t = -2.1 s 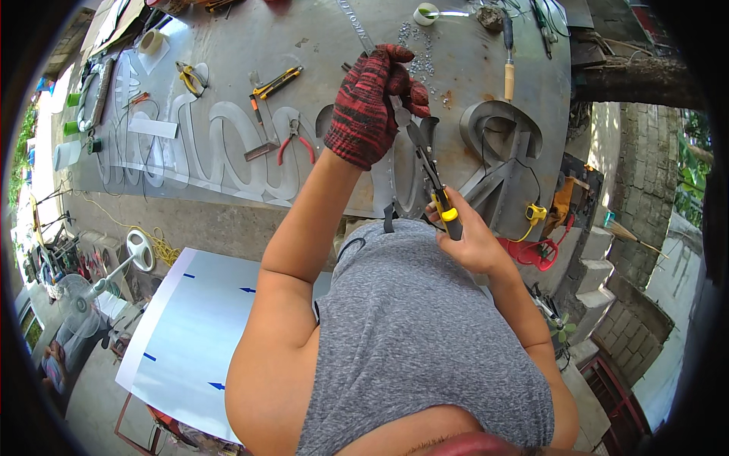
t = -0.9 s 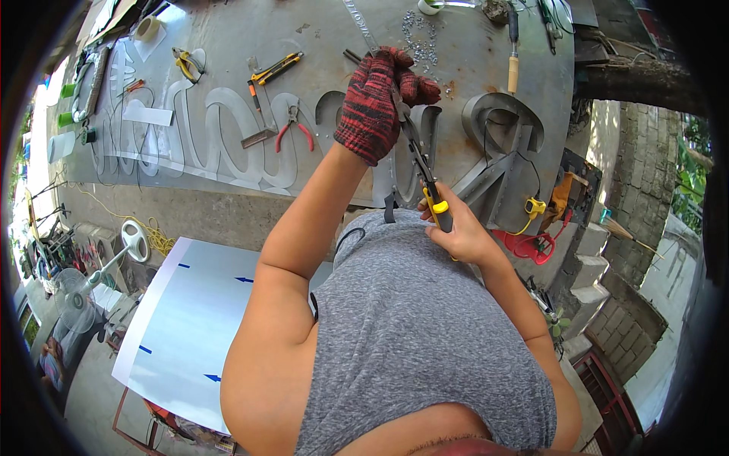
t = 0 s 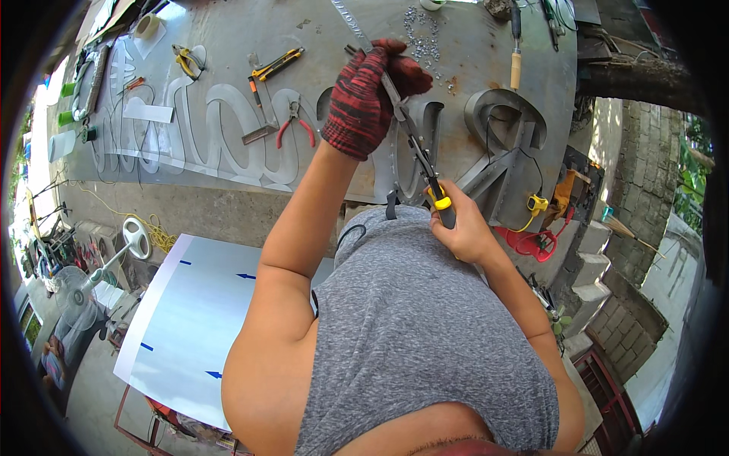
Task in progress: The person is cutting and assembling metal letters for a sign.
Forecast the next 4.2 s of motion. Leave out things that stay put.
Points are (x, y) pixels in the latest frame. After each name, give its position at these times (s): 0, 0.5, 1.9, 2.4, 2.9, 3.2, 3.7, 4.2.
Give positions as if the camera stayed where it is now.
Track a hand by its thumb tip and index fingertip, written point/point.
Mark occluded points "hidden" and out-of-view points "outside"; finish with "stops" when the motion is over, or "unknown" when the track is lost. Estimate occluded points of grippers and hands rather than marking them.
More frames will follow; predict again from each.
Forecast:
tin snips with yellow and black handles: (427, 169) (417, 174) stops
long thin solder strip: (360, 36) (323, 24) (341, 32) (340, 41) (340, 43) (329, 39) (328, 41) (337, 43)
left hand: (368, 40)/(391, 46) (334, 23)/(353, 33) (354, 36)/(368, 50) (357, 46)/(368, 63) (352, 44)/(367, 61) (344, 40)/(358, 58) (343, 43)/(352, 62) (355, 46)/(360, 66)

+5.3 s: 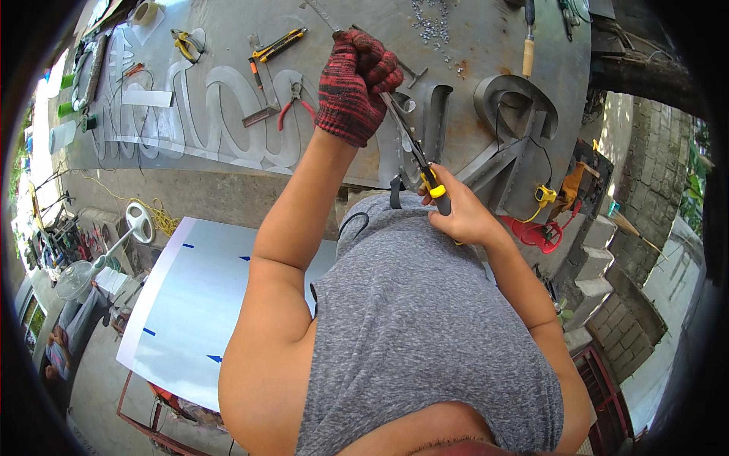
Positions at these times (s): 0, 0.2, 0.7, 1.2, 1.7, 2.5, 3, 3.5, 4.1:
tin snips with yellow and black handles: (420, 158) (420, 158) (422, 152) (419, 157) (423, 136) (452, 134) (530, 21) outside outside
long thin solder strip: (335, 27) (337, 26) (340, 20) (337, 22) outside outside outside stops
left hand: (340, 28)/(359, 46) (343, 28)/(363, 48) (342, 18)/(364, 32) (356, 26)/(362, 34) (371, 0)/(380, 9) outside outside (347, 55)/(353, 51) (323, 96)/(330, 90)
right hand: (433, 214)/(427, 165) (433, 211)/(428, 170) (433, 202)/(427, 175) (432, 210)/(425, 167) (431, 185)/(427, 147) (453, 171)/(451, 142) (516, 42)/(540, 30) outside outside

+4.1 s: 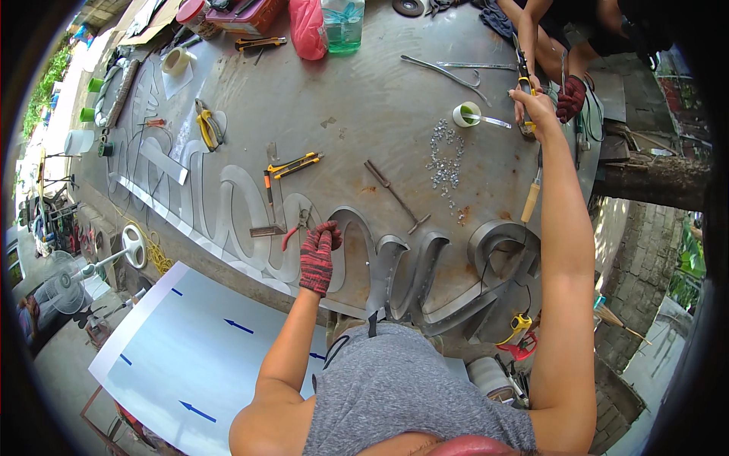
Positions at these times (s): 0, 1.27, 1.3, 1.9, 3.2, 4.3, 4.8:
left hand: (325, 232)/(333, 225) (300, 276)/(304, 266) (302, 282)/(305, 272) (321, 311)/(319, 305) (343, 286)/(333, 281) (348, 294)/(349, 288) (353, 294)/(358, 288)
right hand: (507, 92)/(514, 105) (460, 304)/(460, 287) (454, 314)/(454, 297) (464, 338)/(463, 323) (430, 347)/(425, 337) (429, 343)/(423, 334) (429, 340)/(424, 330)

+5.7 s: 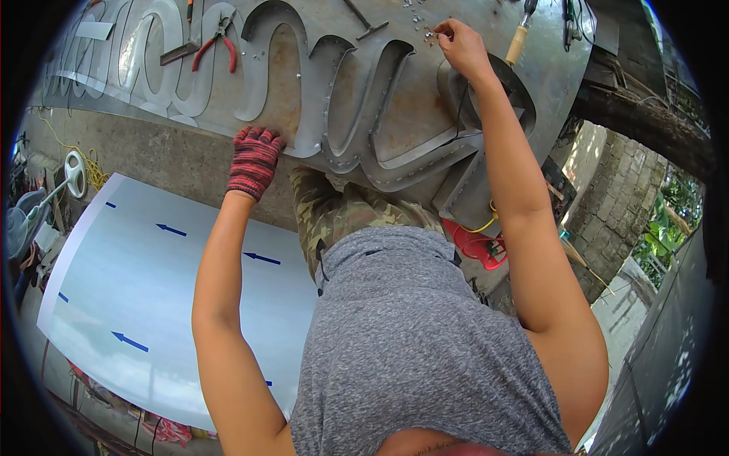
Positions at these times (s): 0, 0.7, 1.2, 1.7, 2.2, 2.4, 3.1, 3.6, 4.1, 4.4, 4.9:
left hand: (272, 150)/(280, 141) (268, 152)/(277, 142) (269, 153)/(277, 143) (270, 155)/(277, 144) (271, 154)/(278, 144) (272, 154)/(278, 144) (273, 153)/(281, 142) (273, 150)/(280, 140) (274, 150)/(280, 140) (274, 144)/(280, 135) (278, 141)/(284, 125)
right hand: (439, 34)/(437, 29) (419, 25)/(427, 23) outside outside outside outside outside outside outside (327, 94)/(326, 85) (313, 132)/(311, 126)

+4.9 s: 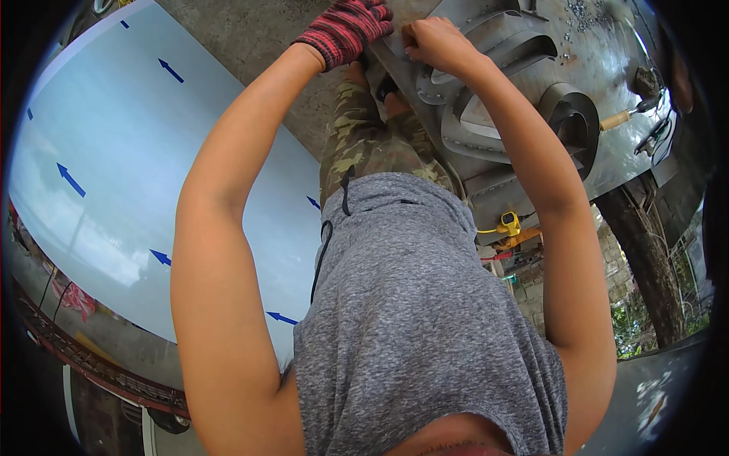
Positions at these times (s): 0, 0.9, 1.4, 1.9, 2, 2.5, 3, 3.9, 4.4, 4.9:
flat metal flux applicator: hidden hidden hidden hidden hidden (648, 43) (630, 31) (640, 39) (441, 28) (431, 33)
left hand: (372, 33)/(389, 22) (392, 15)/(356, 1) (384, 22)/(359, 6) (369, 34)/(364, 17) (367, 34)/(374, 18) (364, 27)/(343, 16) (354, 34)/(333, 20) (363, 29)/(339, 16) (382, 20)/(357, 5) (381, 19)/(356, 5)
right hand: (413, 49)/(414, 43) (459, 15)/(457, 11) (451, 23)/(460, 19) (422, 32)/(431, 28) (429, 26)/(437, 22) (609, 29)/(603, 28) (635, 32)/(628, 34) (654, 54)/(651, 54) (463, 8)/(462, 16) (442, 16)/(450, 25)

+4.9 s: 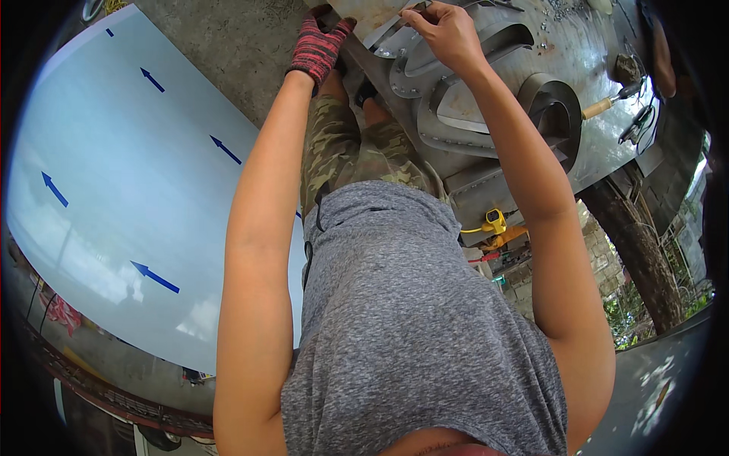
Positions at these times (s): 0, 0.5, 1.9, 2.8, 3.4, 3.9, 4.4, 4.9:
flat metal flux applicator: (395, 27) (392, 28) (396, 22) (391, 25) (404, 27) (629, 32) (609, 15) hidden
left hand: (350, 21)/(325, 9) (347, 23)/(322, 9) (350, 22)/(323, 8) (364, 13)/outside (374, 15)/outside (338, 25)/(314, 15) (323, 34)/(300, 21) (315, 33)/(295, 21)
right hand: (408, 12)/(417, 20) (406, 12)/(420, 23) (415, 4)/(436, 22) (420, 3)/(438, 22) (429, 2)/(438, 17) (632, 32)/(620, 34) (628, 34)/(622, 34) (602, 106)/(601, 119)

